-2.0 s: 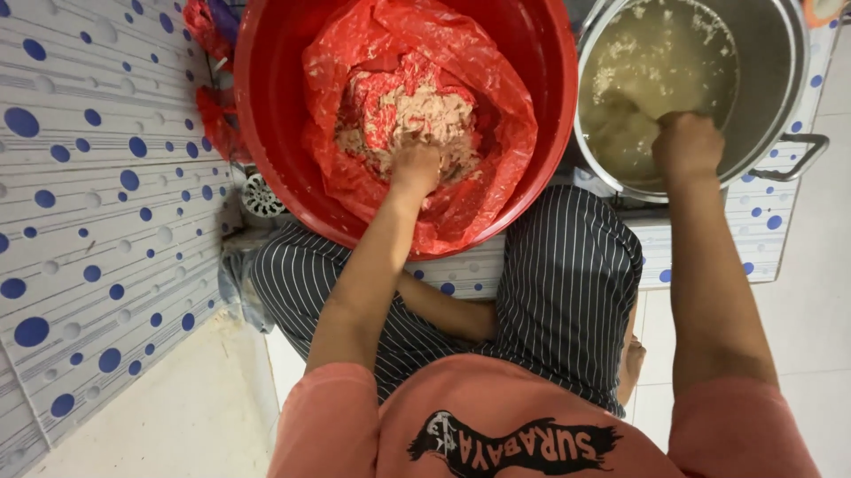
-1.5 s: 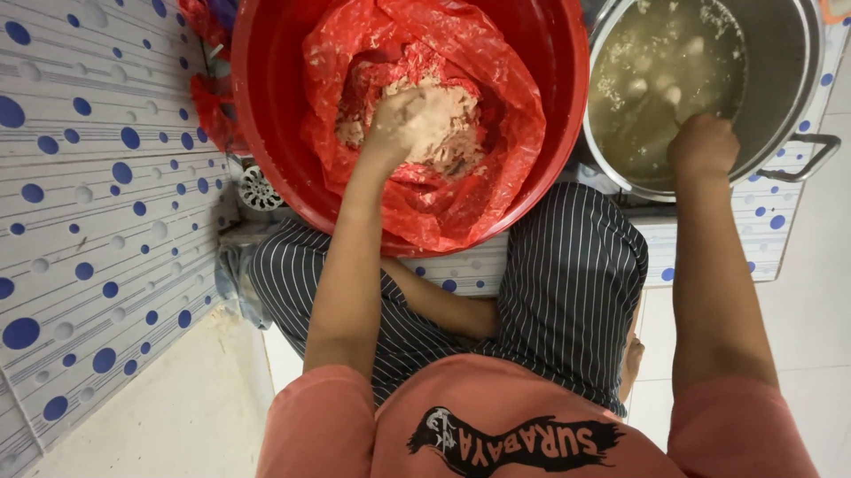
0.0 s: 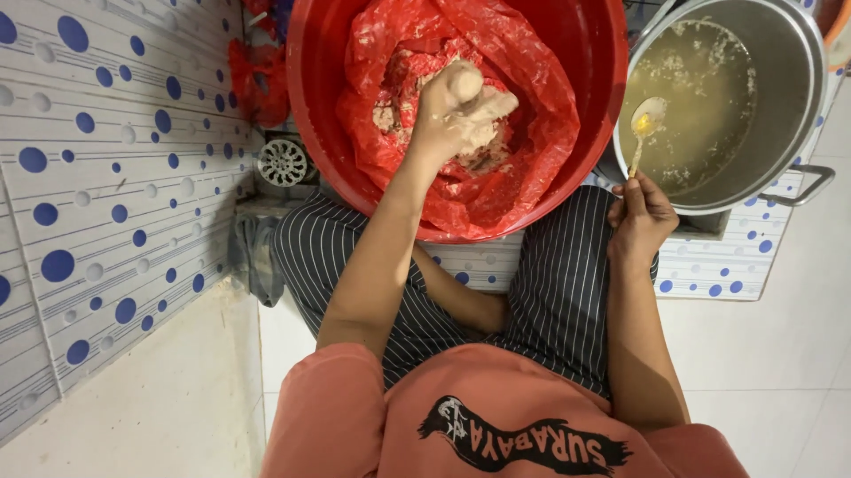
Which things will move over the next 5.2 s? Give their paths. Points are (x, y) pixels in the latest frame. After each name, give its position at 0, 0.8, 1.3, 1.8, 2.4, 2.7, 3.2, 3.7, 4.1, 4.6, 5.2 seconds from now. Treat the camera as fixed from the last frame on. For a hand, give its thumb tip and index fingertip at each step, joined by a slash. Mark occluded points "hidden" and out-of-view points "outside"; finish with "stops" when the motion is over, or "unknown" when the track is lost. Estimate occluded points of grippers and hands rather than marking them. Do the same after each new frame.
small gold metal spoon: (642, 135) (641, 135) (643, 131) (538, 105) (505, 131) (601, 126) (674, 114) (582, 194) (576, 205) (581, 210) (575, 197)
beige meatball paste: (469, 122) (466, 120) (467, 120) (468, 122) (440, 116) (459, 110) (457, 110) (471, 140) (492, 189) (518, 227) (538, 195)
beige meatball: (465, 82) (470, 89) (473, 93) (478, 106) (487, 113) (591, 102) (673, 92) hidden hidden hidden hidden
left hand: (500, 100)/(487, 84) (497, 88)/(495, 103) (518, 112)/(491, 112) (516, 125)/(502, 112) (495, 131)/(489, 117) (479, 128)/(487, 101) (428, 147)/(440, 108) (452, 92)/(456, 105) (504, 156)/(487, 148) (567, 207)/(551, 181) (594, 179)/(581, 151)
right hand: (633, 179)/(631, 171) (633, 179)/(631, 171) (637, 178)/(638, 169) (580, 159)/(568, 141) (537, 169)/(529, 154) (622, 165)/(616, 160) (676, 157)/(675, 140) (591, 239)/(587, 227) (584, 247)/(580, 232) (587, 250)/(584, 233) (583, 243)/(579, 226)

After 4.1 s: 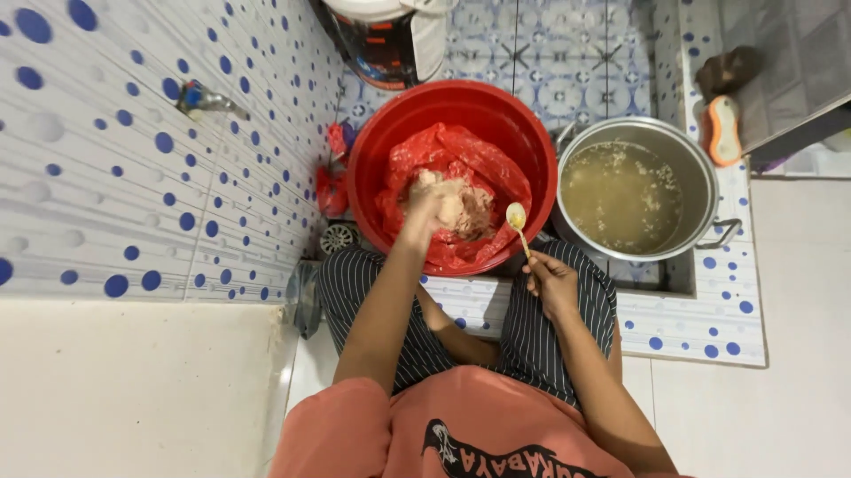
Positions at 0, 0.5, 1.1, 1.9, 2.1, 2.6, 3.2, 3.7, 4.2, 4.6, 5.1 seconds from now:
small gold metal spoon: (520, 230) (524, 233) (521, 227) (517, 221) (522, 200) (480, 165) (474, 188) (597, 203) (530, 195) (524, 199) (520, 199)
beige meatball paste: (449, 203) (462, 217) (469, 195) (457, 187) (444, 186) (443, 183) (438, 191) (454, 199) (453, 196) (452, 189) (453, 189)
beige meatball: hidden hidden hidden (462, 178) (455, 180) (457, 180) (462, 180) (586, 195) hidden hidden hidden
left hand: (454, 182)/(443, 177) (487, 200)/(476, 186) (498, 182)/(490, 170) (484, 177)/(479, 168) (472, 174)/(466, 179) (479, 187)/(467, 174) (472, 198)/(472, 195) (451, 227)/(458, 202) (448, 229)/(459, 223) (454, 185)/(456, 178) (472, 183)/(467, 178)
right hand: (531, 259)/(529, 252) (535, 263)/(533, 254) (532, 260)/(530, 251) (528, 250)/(527, 244) (535, 228)/(534, 222) (506, 192)/(496, 183) (494, 208)/(488, 203) (613, 224)/(608, 216) (544, 222)/(541, 218) (532, 227)/(530, 219) (529, 226)/(528, 217)

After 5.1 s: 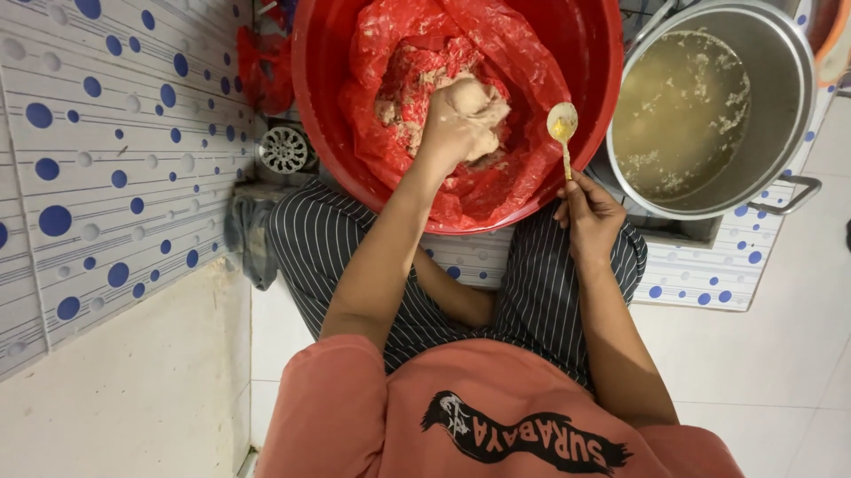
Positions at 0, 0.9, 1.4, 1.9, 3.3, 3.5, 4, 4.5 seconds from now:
small gold metal spoon: (564, 139) (563, 139) (562, 139) (567, 136) (564, 139) (653, 134) (545, 149) (530, 156)
beige meatball paste: (471, 118) (472, 120) (462, 115) (461, 117) (446, 107) (456, 103) (485, 119) (465, 105)
beige meatball: (468, 96) (472, 97) (475, 98) (474, 107) (551, 117) (642, 117) hidden hidden
left hand: (501, 112)/(494, 103) (492, 94)/(502, 95) (521, 123)/(502, 103) (506, 116)/(493, 116) (491, 118)/(487, 133) (499, 120)/(478, 126) (515, 106)/(496, 107) (537, 121)/(533, 119)
right hand: (570, 183)/(570, 169) (569, 183)/(569, 168) (569, 183)/(569, 169) (574, 182)/(575, 167) (588, 181)/(583, 177) (665, 172)/(662, 157) (574, 186)/(571, 175) (556, 187)/(547, 172)

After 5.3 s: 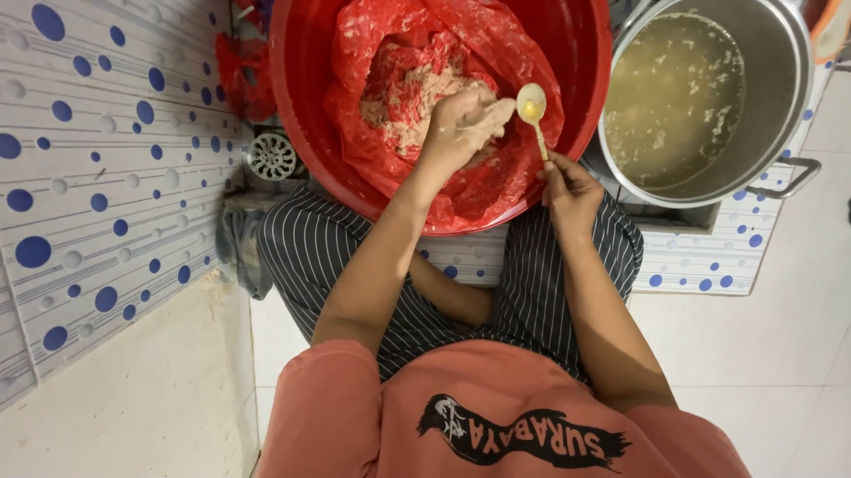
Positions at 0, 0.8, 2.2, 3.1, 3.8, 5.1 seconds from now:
small gold metal spoon: (536, 121) (531, 124) (523, 110) (559, 137) (552, 135) (527, 186)
beige meatball paste: (437, 110) (429, 114) (419, 111) (428, 107) (452, 118) (481, 150)
beige meatball: hidden hidden (472, 108) (547, 115) hidden hidden
left hand: (505, 108)/(498, 125) (508, 123)/(505, 107) (511, 129)/(500, 106) (474, 125)/(474, 130) (498, 105)/(475, 110) (504, 154)/(496, 138)
right hand: (548, 164)/(546, 151) (543, 163)/(541, 151) (560, 163)/(554, 146) (587, 179)/(583, 169) (587, 175)/(575, 167) (542, 221)/(540, 208)

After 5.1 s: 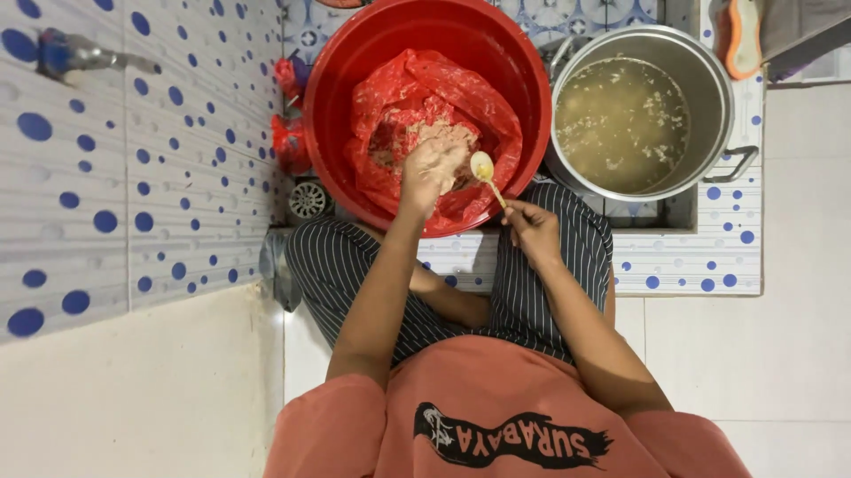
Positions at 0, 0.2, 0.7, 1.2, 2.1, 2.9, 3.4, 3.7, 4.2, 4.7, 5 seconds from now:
small gold metal spoon: (491, 182) (497, 181) (499, 180) (513, 202) (502, 176) (472, 191) (597, 147) (553, 125) (459, 181) (453, 178) (462, 162)
beige meatball paste: (443, 149) (441, 153) (441, 169) (438, 176) (426, 171) (430, 150) (437, 141) (436, 145) (436, 135) (447, 138) (444, 139)
beige meatball: hidden (436, 165) hidden hidden (445, 182) (457, 180) (587, 140) hidden hidden hidden hidden
left hand: (459, 149)/(454, 140) (466, 168)/(456, 159) (469, 172)/(460, 164) (456, 166)/(457, 169) (485, 191)/(468, 170) (457, 187)/(454, 176) (454, 169)/(447, 169) (450, 150)/(431, 155) (425, 131)/(423, 146) (420, 128)/(431, 143) (408, 137)/(426, 149)
right hand: (508, 209)/(505, 200) (511, 208)/(509, 198) (515, 209)/(512, 198) (549, 234)/(547, 220) (541, 215)/(529, 204) (507, 213)/(499, 205) (618, 163)/(613, 156) (573, 162)/(571, 152) (476, 209)/(469, 201) (476, 210)/(466, 196) (491, 199)/(478, 183)

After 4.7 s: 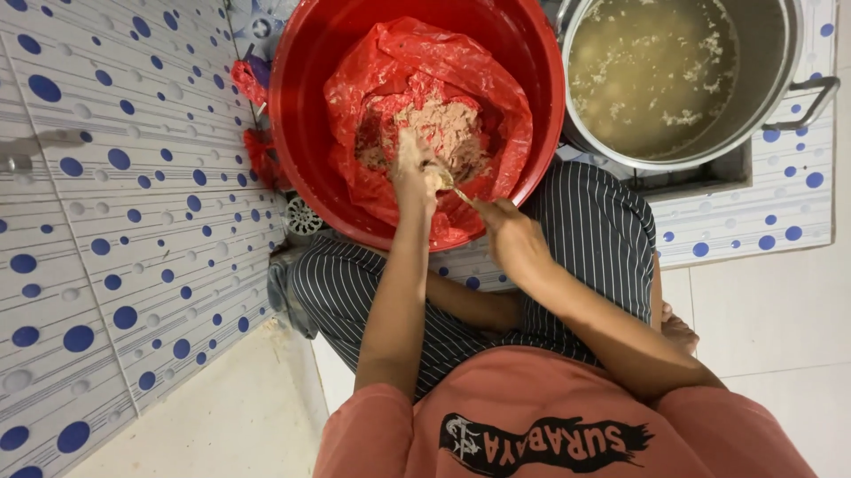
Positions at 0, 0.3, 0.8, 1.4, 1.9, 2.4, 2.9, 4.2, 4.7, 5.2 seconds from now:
small gold metal spoon: (453, 189) (461, 170) (452, 179) (460, 166) (469, 152) (500, 134) (498, 135) (460, 179) (615, 102) (488, 202)
beige meatball paste: (439, 137) (436, 134) (436, 137) (426, 136) (413, 137) (413, 139) (406, 143) (416, 135) (424, 132) (418, 152)
beige meatball: hidden hidden hidden hidden hidden (429, 154) (425, 164) (440, 169) (597, 96) hidden
left hand: (406, 132)/(421, 145) (394, 140)/(417, 148) (419, 141)/(432, 154) (443, 148)/(434, 143) (446, 153)/(439, 146) (449, 153)/(448, 165) (458, 166)/(445, 168) (448, 174)/(449, 167) (446, 168)/(449, 166) (446, 168)/(427, 163)
right hand: (486, 222)/(472, 207) (501, 207)/(484, 191) (490, 204)/(476, 192) (713, 48)/(725, 27) (502, 187)/(493, 177) (527, 174)/(519, 167) (525, 173)/(517, 167) (500, 201)/(490, 194) (645, 117)/(639, 109) (530, 224)/(518, 221)

